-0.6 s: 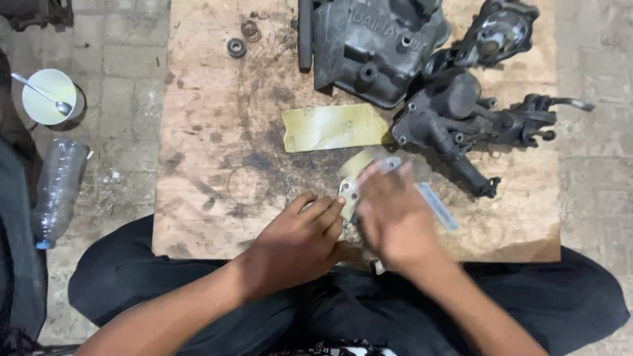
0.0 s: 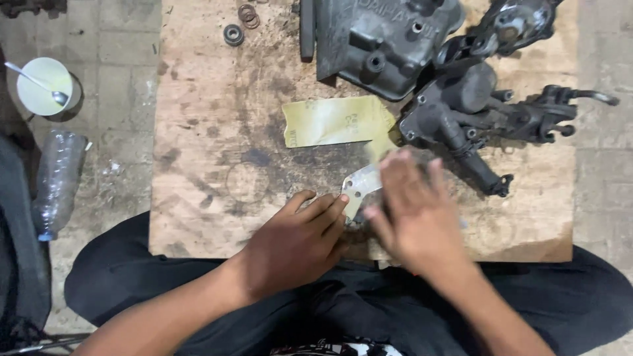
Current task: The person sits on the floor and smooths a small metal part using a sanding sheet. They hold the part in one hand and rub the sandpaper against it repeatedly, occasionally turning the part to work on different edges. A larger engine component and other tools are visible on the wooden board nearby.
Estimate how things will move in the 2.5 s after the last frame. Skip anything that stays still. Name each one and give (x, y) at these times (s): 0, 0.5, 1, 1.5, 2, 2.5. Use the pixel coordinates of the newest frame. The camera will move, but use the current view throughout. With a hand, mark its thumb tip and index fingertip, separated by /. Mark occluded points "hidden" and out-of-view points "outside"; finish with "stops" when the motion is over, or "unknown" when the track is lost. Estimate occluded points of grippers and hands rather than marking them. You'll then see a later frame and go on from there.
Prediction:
small yellow sandpaper piece: (386, 151) (362, 165) (381, 160) (370, 175) (373, 162) (375, 195)
left hand: (344, 247)/(341, 217) (338, 243)/(340, 222) (336, 247)/(349, 214) (339, 244)/(345, 213) (353, 262)/(343, 212) (340, 244)/(354, 220)
right hand: (365, 208)/(385, 153) (353, 227)/(361, 172) (363, 224)/(381, 168) (348, 272)/(373, 188) (364, 261)/(375, 173) (383, 225)/(375, 212)

